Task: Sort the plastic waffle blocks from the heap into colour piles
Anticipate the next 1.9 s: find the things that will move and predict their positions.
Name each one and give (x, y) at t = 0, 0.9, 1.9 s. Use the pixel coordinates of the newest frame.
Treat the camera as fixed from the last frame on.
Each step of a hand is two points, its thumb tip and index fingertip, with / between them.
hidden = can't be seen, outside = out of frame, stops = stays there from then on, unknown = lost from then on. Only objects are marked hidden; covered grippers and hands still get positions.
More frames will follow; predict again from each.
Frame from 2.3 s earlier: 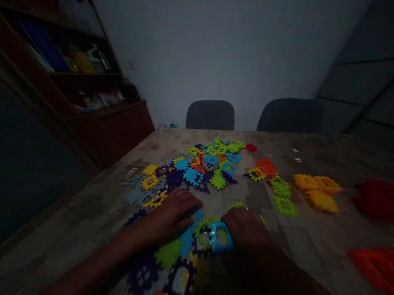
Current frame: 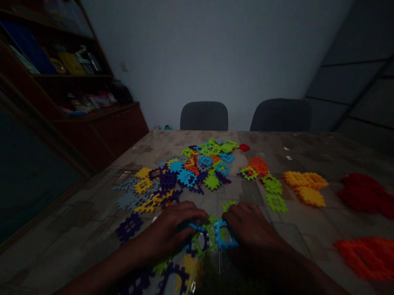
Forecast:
light blue open-frame waffle block: (195, 227) (193, 235) (200, 223)
left hand: (198, 225)/(208, 222) (188, 256)/(195, 220) (195, 237)/(205, 213)
right hand: (230, 251)/(224, 226) (237, 255)/(224, 223) (245, 249)/(229, 216)

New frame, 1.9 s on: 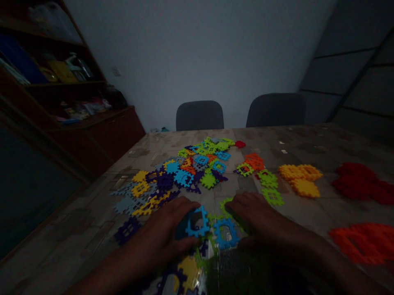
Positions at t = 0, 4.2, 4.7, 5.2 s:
light blue arch-frame waffle block: (225, 234) outside hidden hidden
light blue open-frame waffle block: (197, 222) outside hidden hidden
right hand: (243, 244)/(226, 213) outside unknown

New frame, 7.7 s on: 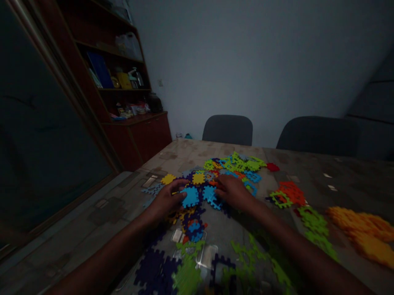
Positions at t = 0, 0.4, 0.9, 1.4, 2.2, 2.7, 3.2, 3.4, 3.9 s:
solid light blue waffle block: (190, 197) (196, 205) (197, 207) (202, 210) (199, 207) (201, 207) (202, 207) (203, 208) (227, 223)
solid light blue waffle block: (209, 194) (209, 197) (209, 198) (222, 213) (222, 218) (226, 216) (226, 220) (225, 221) hidden
light blue square-frame waffle block: (215, 202) (216, 220) (216, 220) (216, 220) (216, 220) (216, 220) (216, 220) (216, 220) hidden
left hand: (191, 191)/(188, 183) (194, 199)/(194, 190) (189, 199)/(193, 192) (201, 219)/(204, 197) (195, 215)/(199, 196) (194, 216)/(201, 196) (195, 216)/(197, 200) (195, 216)/(197, 200) (221, 239)/(223, 213)
right hand: (217, 191)/(216, 188) (219, 196)/(215, 195) (208, 206)/(209, 192) (226, 224)/(220, 205) (229, 234)/(222, 206) (234, 229)/(226, 211) (231, 235)/(224, 213) (230, 236)/(225, 215) (234, 247)/(224, 209)

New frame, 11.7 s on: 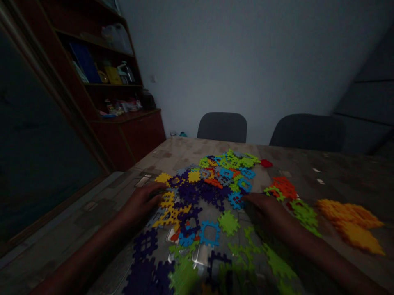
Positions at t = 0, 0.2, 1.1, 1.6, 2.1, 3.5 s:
light blue four-pane waffle block: (236, 200) (237, 201) (243, 208) (245, 229) stops
light blue arch-frame waffle block: (244, 184) (244, 184) (244, 184) (246, 185) (251, 189) (258, 220)
left hand: (165, 195)/(168, 189) (167, 194)/(169, 190) (177, 204)/(184, 203) (203, 217)/(210, 210) (235, 245)/(248, 218) (216, 215)/(223, 209)
right hand: (251, 207)/(239, 210) (256, 199)/(247, 200) (250, 208)/(242, 202) (253, 192)/(248, 182) (253, 188)/(245, 181) (236, 176)/(231, 174)

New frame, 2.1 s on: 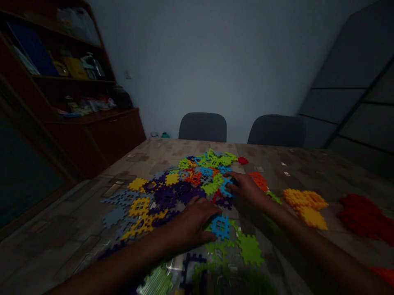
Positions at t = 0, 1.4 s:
light blue arch-frame waffle block: (227, 187) (232, 216)
left hand: (212, 244)/(223, 216) (192, 217)/(199, 210)
right hand: (229, 186)/(222, 180) (213, 175)/(209, 174)

